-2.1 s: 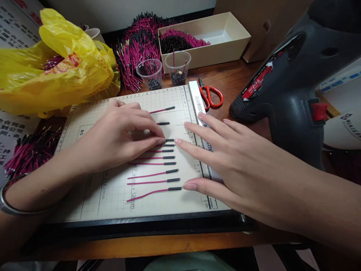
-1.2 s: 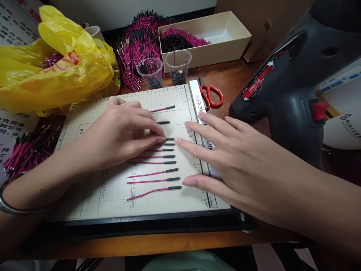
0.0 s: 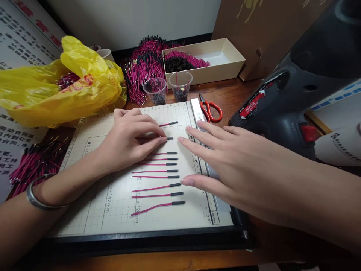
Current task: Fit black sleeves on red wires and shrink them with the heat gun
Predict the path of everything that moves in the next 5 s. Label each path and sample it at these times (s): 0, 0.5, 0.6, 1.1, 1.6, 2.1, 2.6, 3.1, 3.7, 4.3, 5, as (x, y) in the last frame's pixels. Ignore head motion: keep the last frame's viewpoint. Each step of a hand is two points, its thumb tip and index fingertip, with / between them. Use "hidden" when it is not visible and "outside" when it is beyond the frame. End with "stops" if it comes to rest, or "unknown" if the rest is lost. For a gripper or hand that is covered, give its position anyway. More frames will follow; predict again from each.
red wire with black sleeve: (164, 125) (164, 125) (164, 125) (164, 125) (164, 125) (164, 125) (164, 125) (166, 124) (163, 137) stops
red wire with black sleeve: (162, 139) (163, 142) (164, 142) (164, 143) (165, 145) (165, 146) (165, 147) (158, 145) stops
left hand: (167, 136)/(164, 141) (168, 139)/(164, 144) (168, 140)/(164, 145) (168, 140)/(163, 146) (168, 143)/(165, 147) (169, 144)/(166, 149) (169, 145)/(165, 150) (170, 122)/(165, 122) (169, 134)/(165, 138) stops
right hand: (181, 175)/(177, 139) (184, 174)/(176, 141) (184, 174)/(176, 142) (186, 176)/(175, 142) (183, 177)/(178, 142) (184, 179)/(179, 141) (184, 177)/(178, 140) (183, 175)/(178, 141) (184, 165)/(178, 135) stops

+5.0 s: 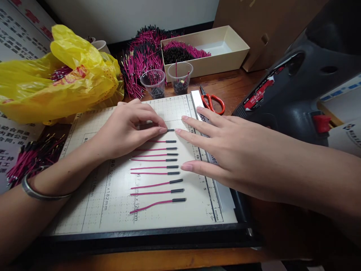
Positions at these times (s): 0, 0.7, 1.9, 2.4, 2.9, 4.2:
red wire with black sleeve: (162, 131) (163, 132) (163, 131) (154, 131) stops
left hand: (166, 127)/(165, 132) (168, 126)/(165, 132) (169, 127)/(164, 133) (152, 119)/(151, 124) (135, 119)/(141, 128) (122, 113)/(131, 124)
right hand: (184, 164)/(175, 130) (184, 164)/(173, 129) (184, 167)/(176, 128) (289, 132)/(317, 88) (287, 141)/(304, 99) (360, 96)/(313, 81)

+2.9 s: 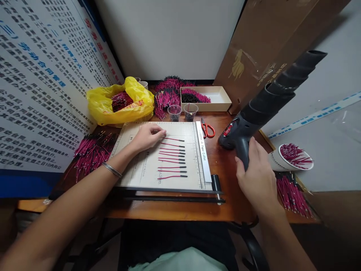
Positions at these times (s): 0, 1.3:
left hand: (165, 132)/(164, 137) (157, 127)/(159, 134)
right hand: (237, 153)/(247, 136) (250, 138)/(247, 130)

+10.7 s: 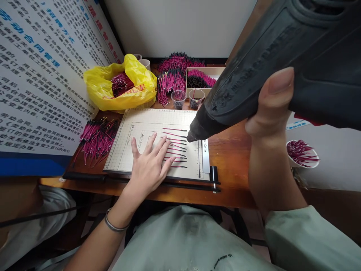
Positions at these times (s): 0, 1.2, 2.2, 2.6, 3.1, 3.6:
dark gray heat gun: (288, 64) (291, 54) (286, 52) (281, 53) (277, 56) (273, 57)
left hand: (174, 155)/(171, 140) (175, 146)/(173, 132) (170, 124)/(173, 125) (170, 130)/(171, 128) (171, 141)/(170, 127) (168, 133)/(168, 122)
right hand: (284, 81)/(260, 41) (285, 69)/outside (278, 69)/(271, 3) (265, 65)/(235, 48) (257, 73)/(234, 52) (251, 72)/(235, 53)

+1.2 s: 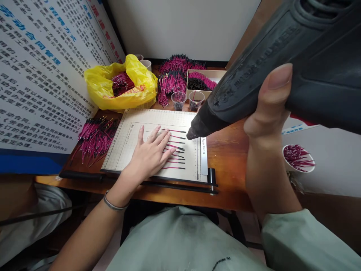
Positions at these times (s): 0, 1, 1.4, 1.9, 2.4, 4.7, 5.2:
dark gray heat gun: (288, 60) (282, 59) (276, 60) (273, 62) (270, 62) hidden hidden
left hand: (173, 147)/(172, 133) (169, 125)/(172, 127) (169, 131)/(170, 129) (169, 142)/(169, 128) (166, 134)/(167, 123) (169, 144)/(166, 129) (169, 145)/(165, 130)
right hand: (281, 75)/outside (274, 75)/(269, 11) (263, 70)/(234, 53) (255, 78)/(233, 56) (249, 76)/(234, 57) unknown

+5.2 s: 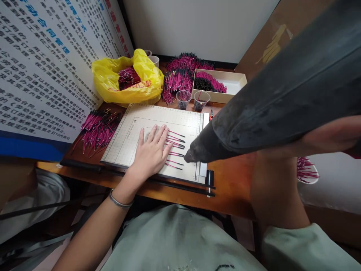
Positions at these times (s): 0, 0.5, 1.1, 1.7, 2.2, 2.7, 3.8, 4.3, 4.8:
dark gray heat gun: hidden (301, 81) (327, 87) (323, 71) (286, 72) (298, 87) (267, 118) stops
left hand: (169, 143)/(167, 127) (166, 144)/(166, 130) (167, 138)/(166, 124) (147, 149)/(155, 143) (256, 161)/(253, 151) (239, 154)/(225, 155) (170, 139)/(170, 142) (171, 154)/(171, 152) (167, 152)/(167, 155)

